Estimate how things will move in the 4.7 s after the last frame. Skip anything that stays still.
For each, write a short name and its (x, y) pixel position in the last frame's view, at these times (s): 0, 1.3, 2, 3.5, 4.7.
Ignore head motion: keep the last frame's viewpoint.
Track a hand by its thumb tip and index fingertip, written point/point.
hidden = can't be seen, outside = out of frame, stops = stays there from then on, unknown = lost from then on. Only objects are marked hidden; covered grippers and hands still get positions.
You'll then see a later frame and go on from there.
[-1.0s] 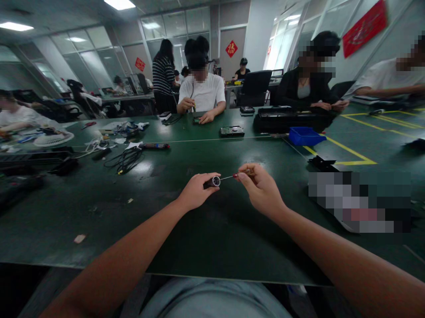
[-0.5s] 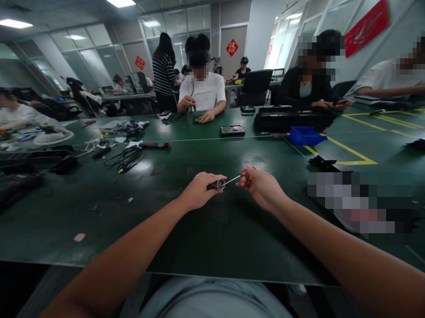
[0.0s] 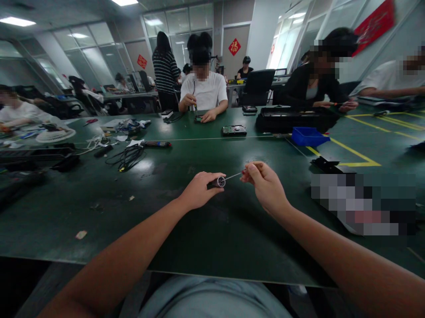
right hand: (249, 165)/(245, 168) (246, 171)/(238, 167) (249, 165)/(243, 168) (243, 171)/(242, 173) (252, 161)/(247, 168)

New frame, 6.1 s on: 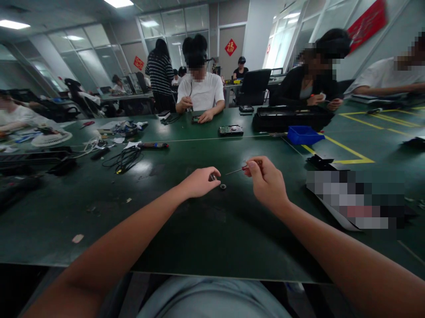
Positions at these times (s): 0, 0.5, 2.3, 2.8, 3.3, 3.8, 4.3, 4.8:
black cylindrical tool with silver rim: (212, 178) (217, 182) hidden (25, 203) (24, 204) (52, 190) (137, 179) (194, 182)

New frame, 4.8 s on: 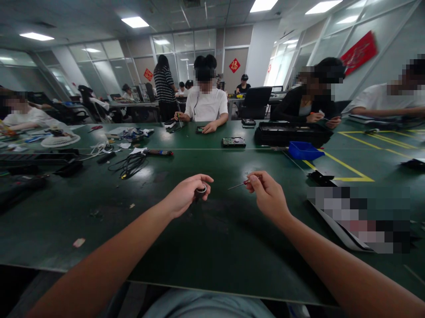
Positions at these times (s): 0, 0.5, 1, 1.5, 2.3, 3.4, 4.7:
black cylindrical tool with silver rim: (201, 191) (217, 190) (214, 190) (215, 189) (214, 190) (212, 189) (216, 191)
left hand: (204, 189)/(212, 182) (221, 197)/(227, 184) (216, 195)/(223, 185) (220, 195)/(224, 185) (220, 195)/(224, 185) (219, 193)/(222, 184) (223, 196)/(225, 183)
right hand: (251, 177)/(247, 179) (249, 177)/(246, 180) (243, 182)/(238, 181) (245, 181)/(240, 181) (245, 180)/(238, 184) (242, 181)/(238, 183) (247, 177)/(242, 182)

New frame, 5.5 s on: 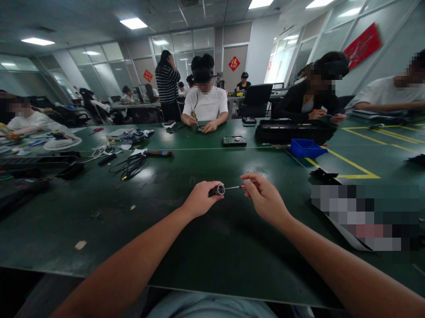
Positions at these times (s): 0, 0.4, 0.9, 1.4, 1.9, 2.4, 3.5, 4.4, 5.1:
small red-handled screwdriver: (241, 186) (241, 187) (241, 183) (246, 182) (243, 181) (242, 185) (241, 185) (248, 181) (259, 173)
black cylindrical tool with silver rim: (215, 191) (214, 190) (215, 189) (217, 190) (217, 191) (216, 190) (216, 191) (215, 188) (238, 198)
small round end cap: (220, 189) (220, 189) (221, 188) (222, 190) (223, 191) (221, 190) (222, 190) (241, 204) (241, 204)
left hand: (223, 196)/(224, 188) (222, 195)/(224, 185) (222, 195)/(224, 183) (223, 197)/(227, 186) (225, 198)/(227, 187) (223, 197)/(226, 186) (223, 196)/(225, 186) (221, 194)/(221, 188) (243, 202)/(244, 196)
right hand: (246, 181)/(240, 178) (245, 182)/(239, 178) (247, 178)/(242, 180) (252, 172)/(249, 178) (248, 174)/(244, 179) (245, 182)/(241, 183) (245, 181)/(244, 178) (254, 173)/(250, 177) (272, 168)/(263, 170)

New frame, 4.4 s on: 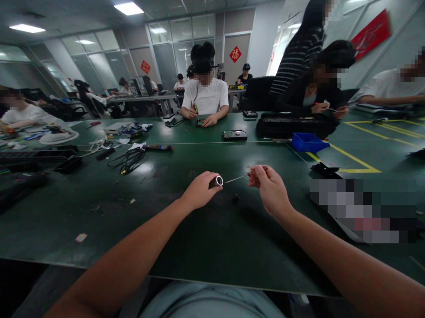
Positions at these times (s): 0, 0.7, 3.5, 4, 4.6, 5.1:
small red-handled screwdriver: (248, 174) (260, 166) (251, 175) stops
black cylindrical tool with silver rim: (214, 182) (238, 191) hidden hidden (61, 183) (160, 166)
left hand: (221, 187)/(221, 181) (243, 196)/(244, 190) unknown
right hand: (255, 166)/(251, 170) (273, 160)/(265, 163) (259, 167)/(253, 170) (259, 167)/(252, 170) (257, 168)/(251, 171) (255, 169)/(250, 172)

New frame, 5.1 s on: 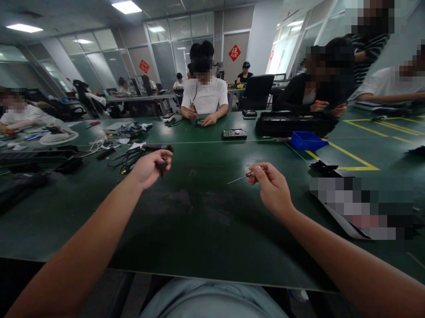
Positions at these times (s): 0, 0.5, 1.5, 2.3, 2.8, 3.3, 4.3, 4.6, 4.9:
small red-handled screwdriver: (248, 175) (248, 176) (238, 178) (240, 180) stops
black cylindrical tool with silver rim: (161, 165) (221, 188) (213, 181) (213, 184) (214, 184) (214, 181) (217, 184) stops
small round end cap: hidden (221, 188) (218, 180) (219, 182) (219, 182) (219, 179) (223, 183) stops
left hand: (165, 162)/(170, 155) (224, 199)/(229, 183) (219, 187)/(222, 175) (220, 189)/(224, 178) (221, 188)/(223, 179) (221, 186)/(223, 176) (224, 191)/(226, 177) stops
right hand: (255, 167)/(249, 170) (253, 166)/(249, 172) (242, 174)/(242, 180) (242, 177)/(239, 170) (246, 172)/(239, 174) (246, 171)/(241, 173) (250, 168)/(246, 173) (246, 174)/(242, 176) (247, 173)/(243, 175)

